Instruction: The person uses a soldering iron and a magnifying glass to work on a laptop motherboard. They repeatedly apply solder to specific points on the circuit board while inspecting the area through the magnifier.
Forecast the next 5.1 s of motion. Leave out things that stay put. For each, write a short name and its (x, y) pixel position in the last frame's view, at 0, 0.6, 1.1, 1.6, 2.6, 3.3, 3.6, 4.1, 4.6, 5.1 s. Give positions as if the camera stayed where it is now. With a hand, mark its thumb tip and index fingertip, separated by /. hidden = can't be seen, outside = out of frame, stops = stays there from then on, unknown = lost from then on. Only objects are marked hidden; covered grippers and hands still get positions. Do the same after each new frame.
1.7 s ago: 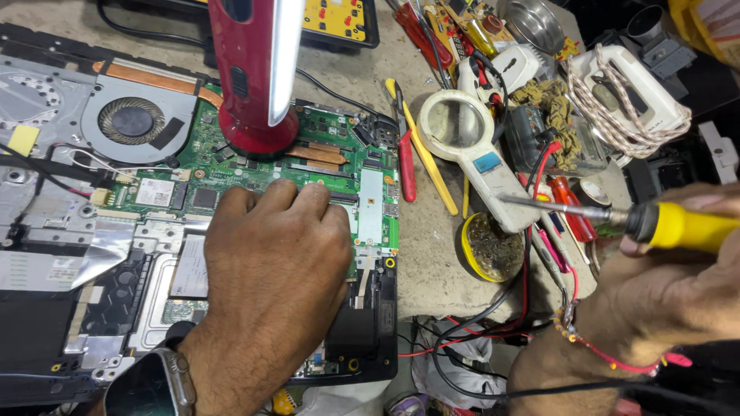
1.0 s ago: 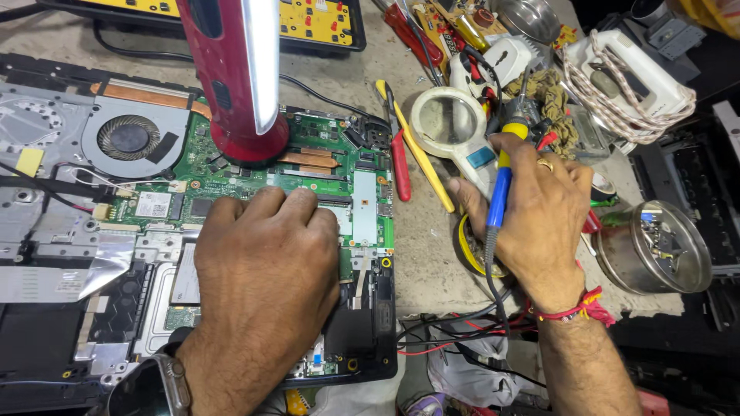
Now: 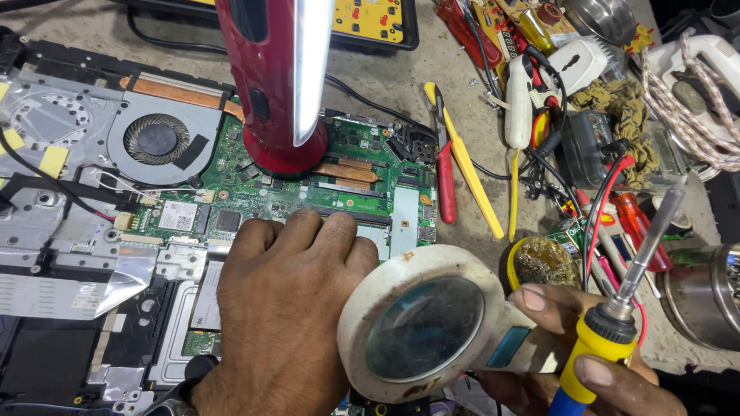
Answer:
blue and yellow soldering iron: (594, 358) (600, 350) (592, 346) (586, 345) (606, 187) outside (707, 337) (678, 323) (727, 335) outside
white magnifying glass: (462, 332) (460, 329) (457, 329) (451, 328) (550, 162) (540, 177) stops
left hand: (371, 301)/(357, 269) (380, 300)/(361, 267) (385, 303)/(362, 269) (380, 297)/(363, 267) (362, 291)/(353, 278) (364, 271)/(346, 271) (367, 273)/(347, 271) (359, 273)/(349, 266) (359, 268)/(350, 271) (353, 284)/(339, 278)
right hand: (587, 351)/(533, 299) (591, 345)/(533, 296) (588, 347)/(527, 300) (589, 346)/(523, 296) (547, 202)/(610, 174) outside (722, 329)/(670, 316) (685, 310)/(646, 299) outside/(682, 315) outside

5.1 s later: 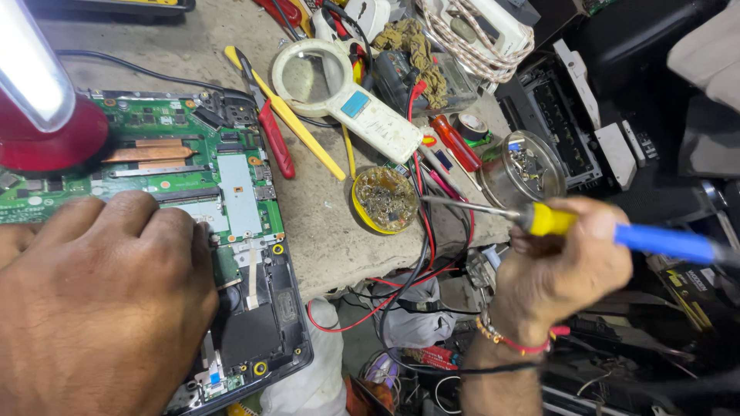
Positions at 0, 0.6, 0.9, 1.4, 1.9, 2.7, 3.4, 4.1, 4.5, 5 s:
blue and yellow soldering iron: (584, 225) (439, 314) (509, 309) (510, 260) (523, 257) (503, 178) (493, 171) (500, 180) stops
left hand: (196, 267)/(174, 266) (194, 232)/(173, 245) (194, 235)/(171, 248) (193, 241)/(168, 251) (195, 263)/(170, 249) (203, 241)/(180, 261) (205, 252)/(184, 261) (203, 241)/(180, 261) (203, 237)/(182, 249) (206, 243)/(186, 251)
right hand: (596, 219)/(554, 216) (421, 312)/(448, 294) (517, 325)/(508, 283) (544, 259)/(500, 258) (554, 248)/(521, 247) (512, 153)/(496, 182) (498, 145)/(489, 178) (502, 150)/(495, 186) (498, 153)/(494, 191) (498, 154)/(493, 190)

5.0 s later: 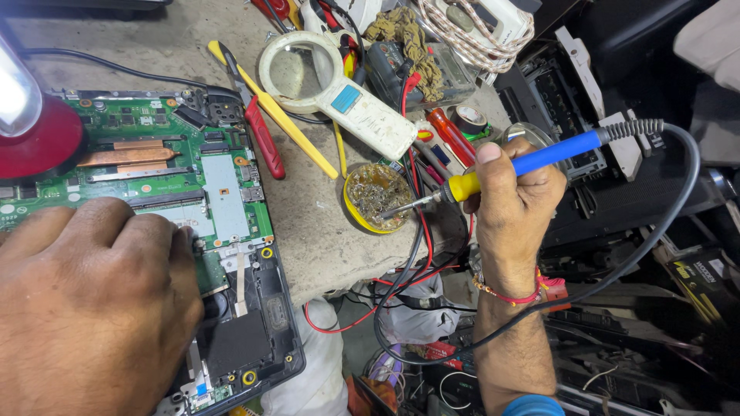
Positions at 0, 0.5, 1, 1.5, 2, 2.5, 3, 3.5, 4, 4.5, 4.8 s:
blue and yellow soldering iron: (490, 177) (555, 151) (317, 34) (283, 73) (277, 79) (275, 79) (279, 85) (279, 85) (311, 66) outside (366, 97)
left hand: (184, 249)/(162, 258) (184, 279)/(158, 271) (185, 292)/(158, 265) (197, 290)/(165, 265) (188, 282)/(167, 268) (183, 279)/(170, 266) (177, 278)/(171, 264) (174, 277)/(169, 265) (181, 273)/(170, 266) (194, 288)/(170, 262) (196, 290)/(172, 265)
right hand: (492, 148)/(488, 186) (565, 120)/(532, 153) outside/(330, 56) (249, 38)/(287, 94) (245, 46)/(286, 102) (241, 52)/(285, 103) (248, 57)/(291, 106) (246, 59)/(298, 111) (283, 37)/(311, 95) (404, 2)/outside (326, 135)/(347, 68)

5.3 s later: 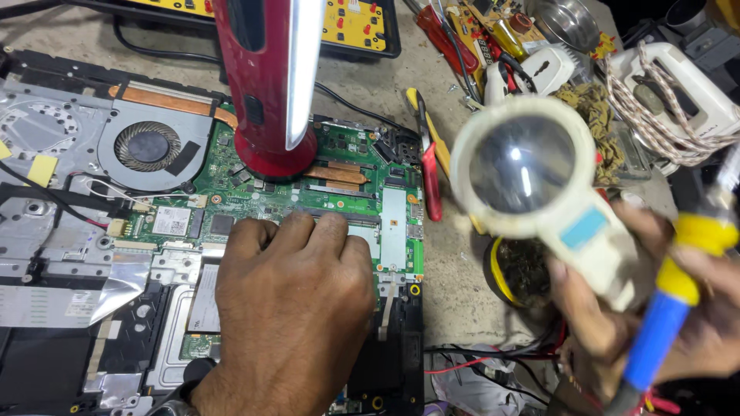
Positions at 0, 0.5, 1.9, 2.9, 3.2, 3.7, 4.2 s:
blue and yellow soldering iron: (676, 289) (607, 348) (587, 341) (702, 311) (671, 296) (625, 230) (587, 214)
white magnifying glass: (555, 196) (448, 337) (431, 336) (626, 211) (606, 217) (556, 168) (520, 166)
left hand: (345, 275)/(341, 275) (363, 286)/(335, 272) (368, 284)/(339, 260) (347, 274)/(339, 269) (353, 294)/(341, 267) (332, 302)/(317, 270) (339, 290)/(321, 277)
right hand: (559, 260)/(660, 235) (552, 349)/(538, 292) (549, 328)/(514, 305) (584, 268)/(688, 274) (589, 270)/(669, 279) (553, 216)/(618, 208) (521, 215)/(575, 189)

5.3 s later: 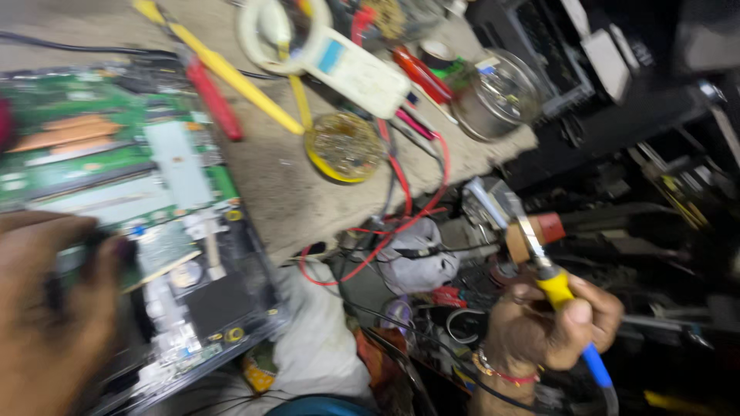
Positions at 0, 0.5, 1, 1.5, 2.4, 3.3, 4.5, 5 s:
blue and yellow soldering iron: (567, 310) (536, 281) (573, 124) (514, 88) (506, 74) stops
white magnifying glass: (324, 52) (324, 52) (324, 52) (324, 52) (324, 52) (324, 52) outside outside
right hand: (574, 303)/(559, 283) (553, 271)/(542, 271) (547, 129)/(571, 107) (527, 100)/(507, 71) (543, 72)/(557, 39) (463, 72)/(468, 51) outside outside

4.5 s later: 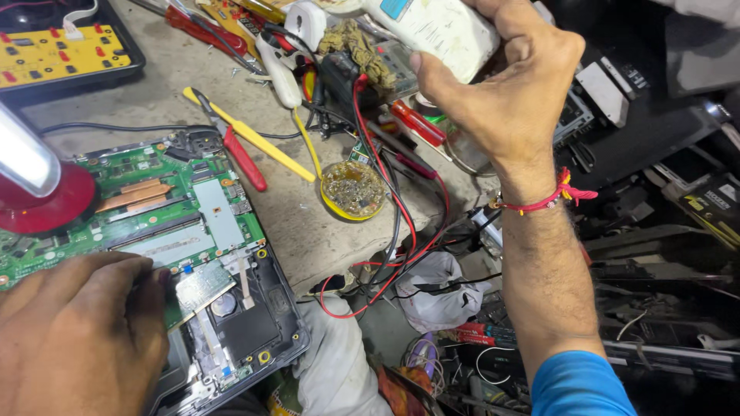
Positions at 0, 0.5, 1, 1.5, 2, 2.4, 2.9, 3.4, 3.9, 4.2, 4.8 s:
white magnifying glass: (430, 25) (415, 23) (308, 101) (283, 104) stops
red-handled tweezers: (230, 140) (230, 140) (230, 140) (230, 140) (230, 140) (246, 135) (274, 79) (306, 194) (286, 232) (271, 229) (266, 229)
left hand: (161, 268)/(145, 264) (168, 264)/(147, 264) (154, 293)/(138, 277) (158, 312)/(142, 283) (168, 306)/(149, 277) (167, 300)/(153, 279) (158, 306)/(152, 288) (156, 297)/(153, 286) (154, 300)/(151, 293) (155, 297)/(150, 292) (155, 294)/(152, 290)
right hand: (423, 69)/(450, 16) (415, 60)/(452, 8) (335, 141)/(354, 94) (256, 156)/(262, 131) (247, 155)/(242, 111) (256, 155)/(252, 107) (288, 131)/(292, 77) (313, 225)/(329, 194) (298, 238)/(296, 216) (281, 235)/(277, 215) (277, 235)/(275, 215)

